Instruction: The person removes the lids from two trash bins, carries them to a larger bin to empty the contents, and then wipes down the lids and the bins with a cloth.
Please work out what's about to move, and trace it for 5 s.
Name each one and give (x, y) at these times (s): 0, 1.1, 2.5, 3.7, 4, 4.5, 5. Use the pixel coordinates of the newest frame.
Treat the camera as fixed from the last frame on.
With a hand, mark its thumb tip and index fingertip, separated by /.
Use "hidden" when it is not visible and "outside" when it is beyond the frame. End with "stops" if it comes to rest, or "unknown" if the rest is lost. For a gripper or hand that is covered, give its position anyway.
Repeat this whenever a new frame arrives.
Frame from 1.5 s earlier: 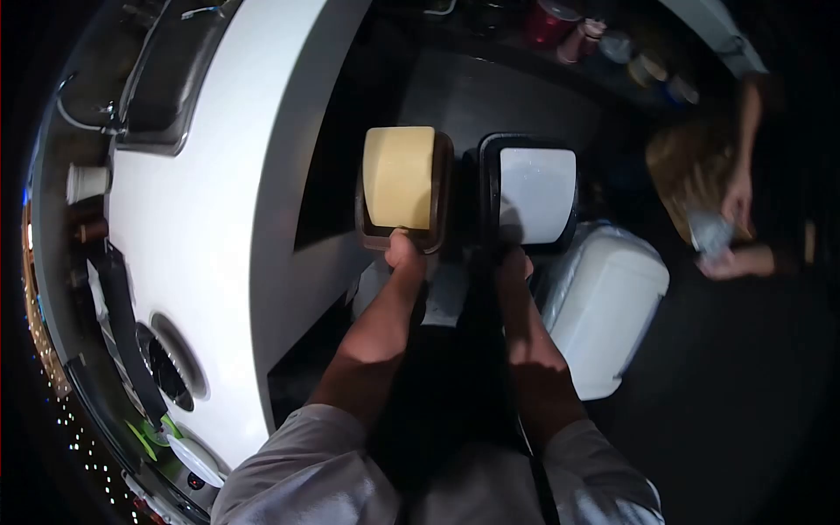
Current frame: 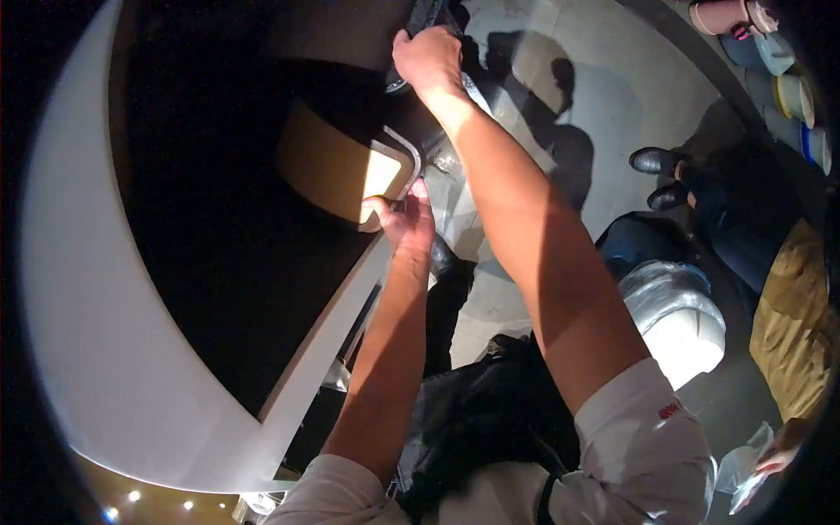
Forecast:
brown bin lid with yellow flap: (346, 164) (340, 170) (346, 52) (347, 51) (349, 67) (410, 63) hidden
black bin lid with white flap: (352, 31) (334, 43) (529, 170) (342, 181) (321, 184) (378, 181) hidden
left hand: (358, 197)/(388, 177) (360, 197)/(383, 178) (369, 104)/(362, 115) (376, 205)/(386, 186) (364, 210)/(371, 195) (428, 297)/(437, 288) (387, 445)/(394, 437)
right hand: (399, 38)/(441, 34) (425, 33)/(430, 28) (587, 210)/(610, 200) (394, 59)/(413, 50) (395, 68)/(417, 56) (497, 250)/(515, 234) (428, 372)/(447, 362)

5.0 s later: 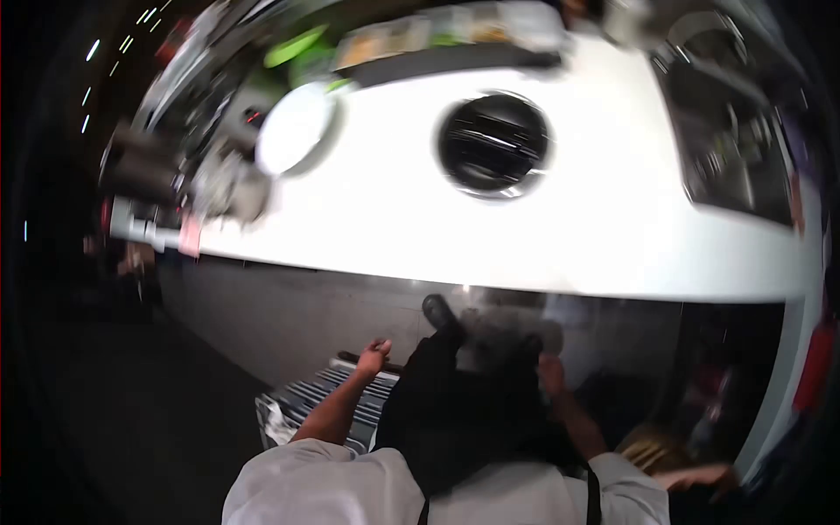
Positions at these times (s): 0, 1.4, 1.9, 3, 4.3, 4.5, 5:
left hand: (394, 343)/(392, 343) (246, 392)/(254, 388) (188, 372)/(192, 372) (150, 331)/(152, 332) (133, 306)/(137, 307) stops
right hand: (536, 353)/(538, 360) (127, 312)/(130, 319) (172, 308)/(175, 305) (149, 289)/(151, 286) (134, 283)/(135, 282) (139, 289)/(141, 287) (137, 294)/(139, 292)

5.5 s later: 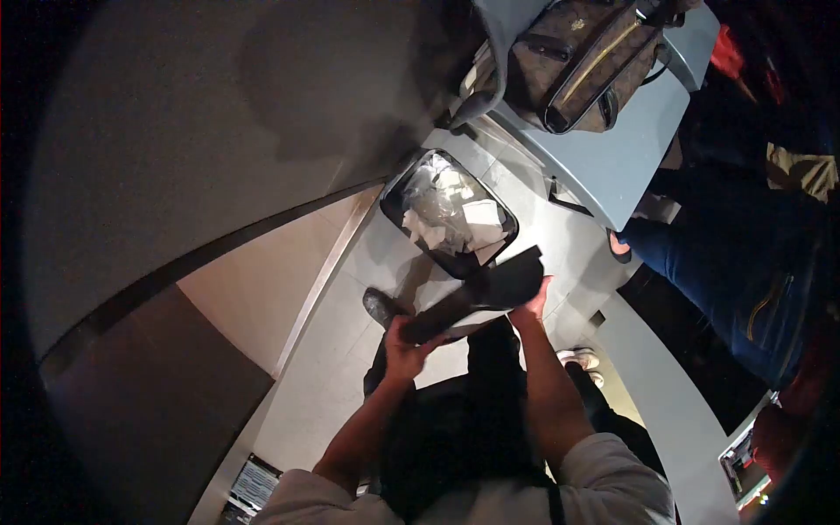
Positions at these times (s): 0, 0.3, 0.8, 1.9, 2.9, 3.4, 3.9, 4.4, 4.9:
black bin lid with white flap: (472, 301) (362, 338) (238, 421) (120, 350) (58, 217) (57, 133) hidden hidden hidden
small black rectangular trash bin: (449, 214) (450, 211) (494, 279) (132, 117) (91, 79) hidden hidden hidden hidden
bunch of paper and plastic trash: (450, 210) (442, 211) (447, 332) (75, 158) (65, 110) hidden hidden hidden hidden
left hand: (440, 342)/(419, 314) (335, 386)/(323, 371) (257, 439)/(248, 435) (125, 359)/(131, 364) (59, 215)/(61, 226) (56, 140)/(57, 145) unknown
right hand: (547, 271)/(513, 259) (474, 248)/(472, 255) (498, 334)/(499, 326) (95, 150)/(106, 141) (72, 101)/(76, 96) unknown

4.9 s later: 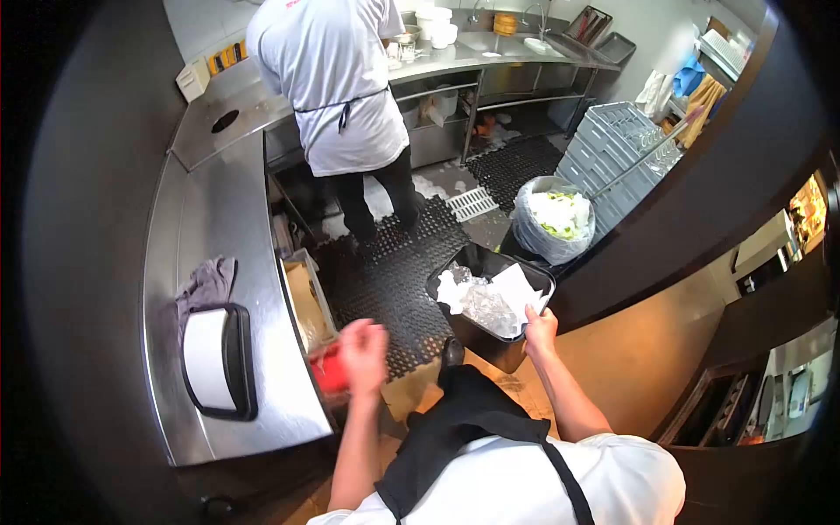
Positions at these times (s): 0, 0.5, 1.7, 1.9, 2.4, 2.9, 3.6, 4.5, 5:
small black rectangular trash bin: (491, 304) (509, 193) (576, 187) (581, 162) (587, 176) (579, 187) (584, 188) (602, 144) (573, 172)
bunch of paper and plastic trash: (490, 298) (502, 207) hidden hidden hidden hidden hidden (556, 181) (580, 176)
left hand: (377, 337)/(371, 327) (499, 224)/(501, 215) (558, 183)/(553, 188) (579, 149)/(572, 157) (589, 170)/(578, 163) (587, 173)/(574, 170) (567, 165)/(568, 184) (590, 116)/(594, 137) (557, 146)/(560, 167)
right hand: (526, 304)/(525, 304) (556, 218)/(543, 224) (610, 171)/(607, 180) (601, 170)/(601, 181) (597, 182)/(600, 196) (594, 200)/(592, 213) (606, 200)/(597, 202) (624, 157)/(611, 163) (602, 180)/(585, 188)

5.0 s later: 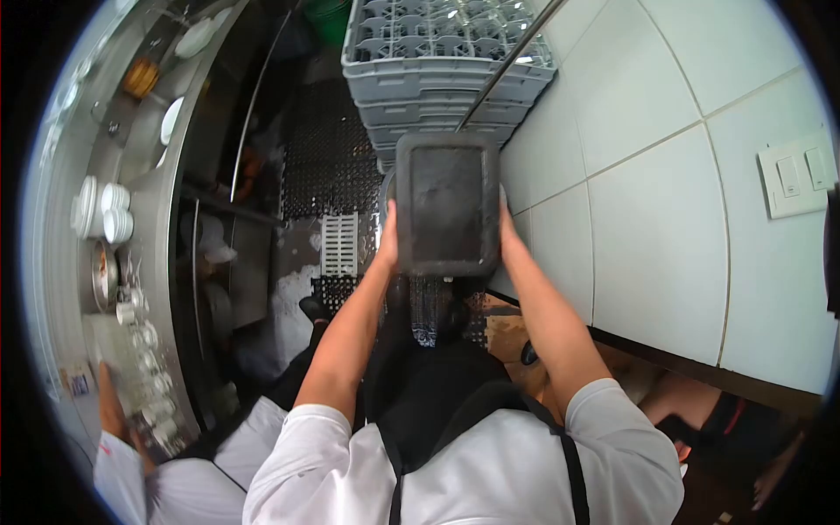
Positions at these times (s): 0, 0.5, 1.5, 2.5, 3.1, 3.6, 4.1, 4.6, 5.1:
small black rectangular trash bin: (446, 203) (433, 201) (445, 193) (416, 197) (398, 200) (364, 192) stops
bunch of paper and plastic trash: (455, 190) (460, 137) hidden (513, 206) (505, 196) (482, 191) (472, 199) (472, 188) (477, 180)
left hand: (388, 200)/(417, 207) (391, 188)/(404, 197) (403, 182)/(422, 195) (341, 208)/(365, 211) (284, 206)/(317, 200) (278, 181)/(294, 189) (271, 178)/(287, 184) (268, 189)/(277, 188) (268, 183)/(278, 185)
right hand: (500, 182)/(474, 193) (484, 186)/(486, 186) (495, 187)/(469, 200) (480, 198)/(482, 201) (380, 230)/(404, 197) (424, 214)/(441, 198) (449, 256)/(483, 231) (450, 211)/(451, 189) (453, 212)/(460, 189)

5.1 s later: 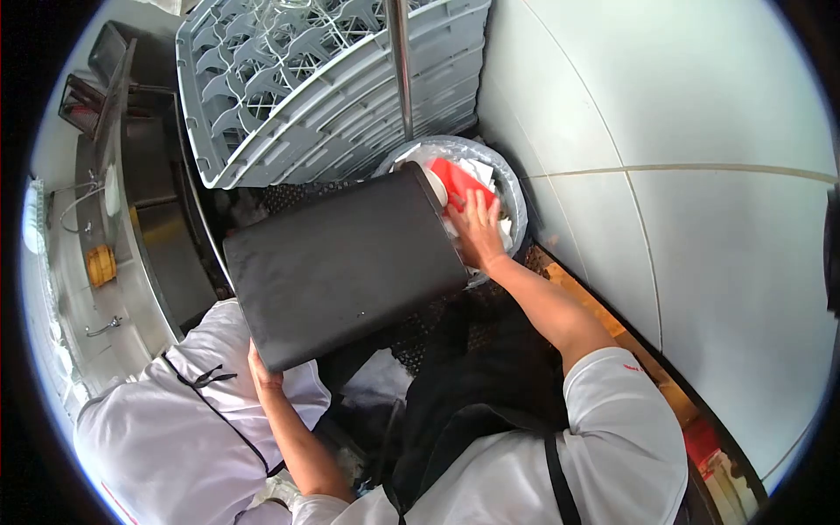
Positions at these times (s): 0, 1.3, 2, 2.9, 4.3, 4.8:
small black rectangular trash bin: (344, 265) (341, 279) (342, 269) (354, 265) (350, 297) (363, 359)
bunch of paper and plastic trash: (462, 194) (456, 211) (463, 202) (447, 204) (426, 235) (443, 207)
left hand: (251, 335)/(261, 322) (422, 261)/(356, 231) (427, 241)/(362, 222) (338, 288)/(303, 258) (330, 331)/(303, 310) (359, 395)/(343, 391)
right hand: (454, 237)/(448, 206) (468, 212)/(470, 181) (398, 264)/(383, 244) (428, 223)/(425, 191) (443, 296)/(453, 280) (528, 241)/(546, 226)

